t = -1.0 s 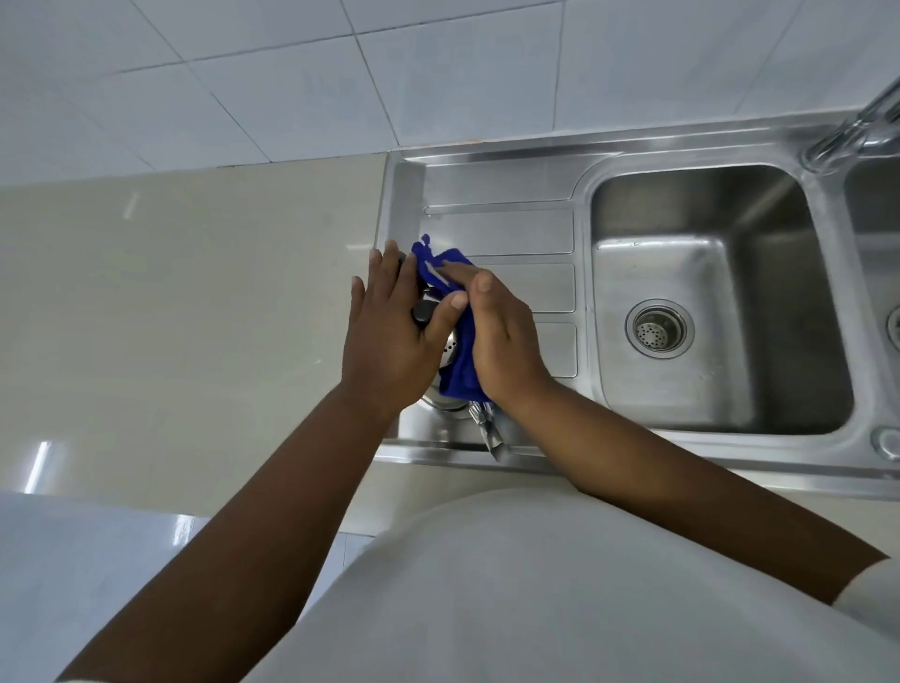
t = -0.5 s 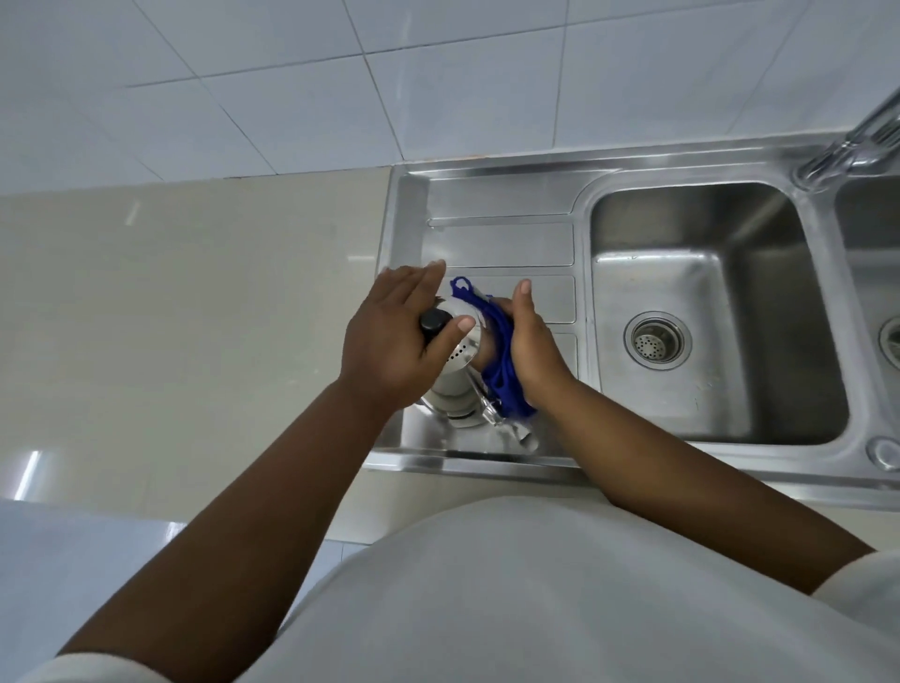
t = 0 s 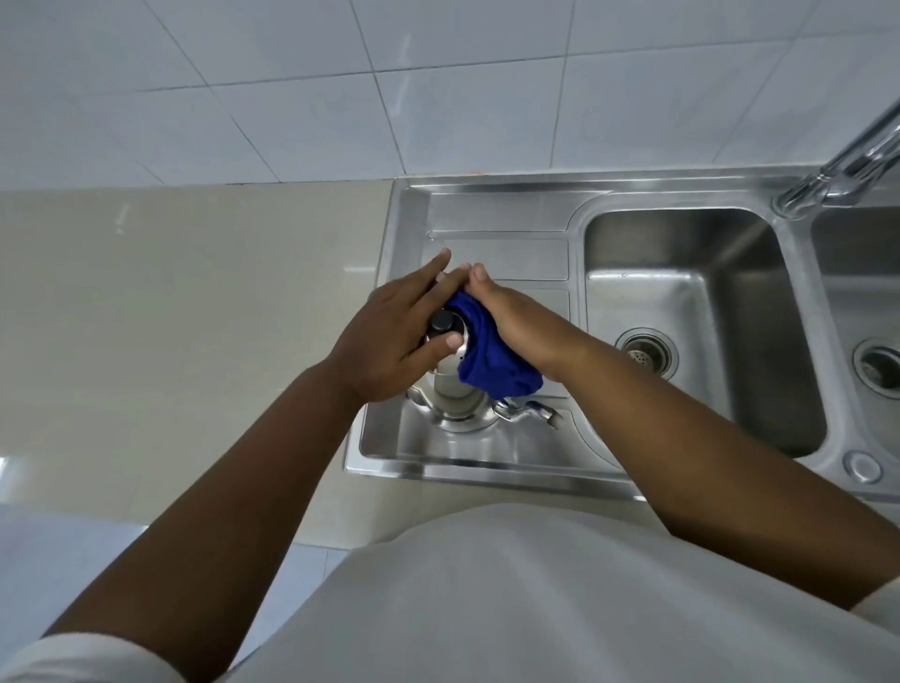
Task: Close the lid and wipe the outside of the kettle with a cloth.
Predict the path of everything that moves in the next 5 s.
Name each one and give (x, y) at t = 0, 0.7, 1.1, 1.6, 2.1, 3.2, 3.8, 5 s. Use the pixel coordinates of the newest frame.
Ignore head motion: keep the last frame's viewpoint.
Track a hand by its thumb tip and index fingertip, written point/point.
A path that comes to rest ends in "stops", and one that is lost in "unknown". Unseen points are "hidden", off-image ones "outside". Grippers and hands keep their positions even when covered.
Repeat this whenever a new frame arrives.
stainless steel gooseneck kettle: (450, 362) (459, 359) (460, 352) (452, 355) (461, 347) (450, 345) (462, 339) (453, 321)
blue cloth: (491, 352) (480, 359) (479, 349) (473, 350) (481, 341) (486, 302) (541, 382) (526, 382)
left hand: (460, 323)/(460, 263) (468, 312)/(443, 261) (474, 319)/(461, 256) (471, 320)/(471, 255) (473, 305)/(465, 262) (487, 330)/(474, 267) (480, 292)/(459, 243) (419, 295)/(400, 260)
right hand: (470, 259)/(436, 287) (457, 247)/(425, 299) (502, 309)/(491, 280) (490, 304)/(468, 282) (501, 290)/(478, 276) (490, 327)/(490, 287) (528, 409)/(527, 384) (538, 296)/(532, 282)

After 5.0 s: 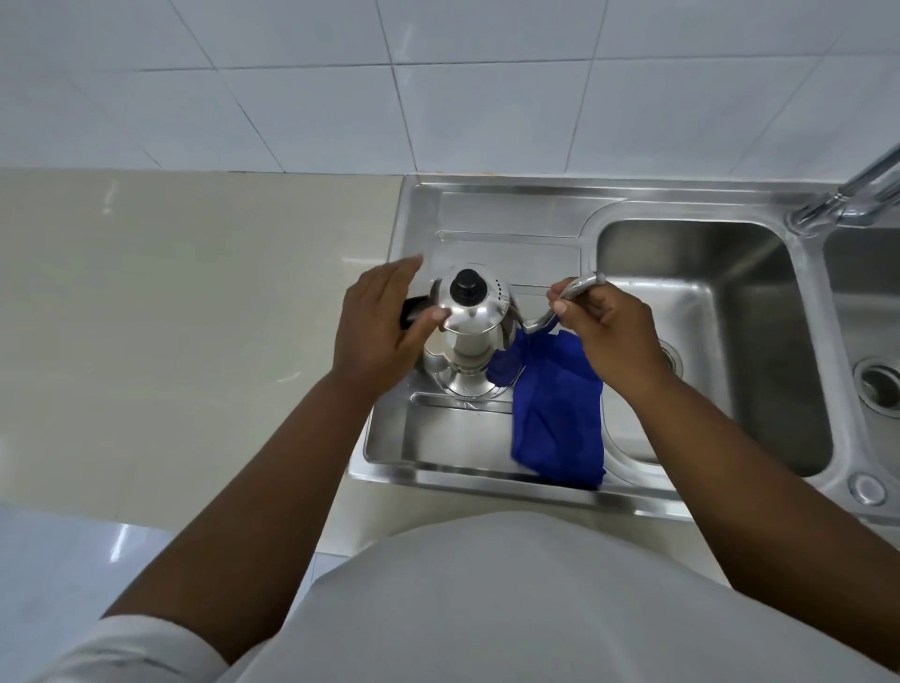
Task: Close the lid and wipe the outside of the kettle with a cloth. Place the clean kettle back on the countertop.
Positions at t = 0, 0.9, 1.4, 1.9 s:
stainless steel gooseneck kettle: (470, 330) (365, 316) (240, 331) (227, 333)
left hand: (438, 303)/(417, 264) (283, 306)/(276, 277) (163, 320)/(156, 290) (157, 322)/(151, 294)
right hand: (557, 307)/(552, 293) (459, 314)/(453, 294) (315, 327)/(311, 310) (295, 331)/(290, 316)

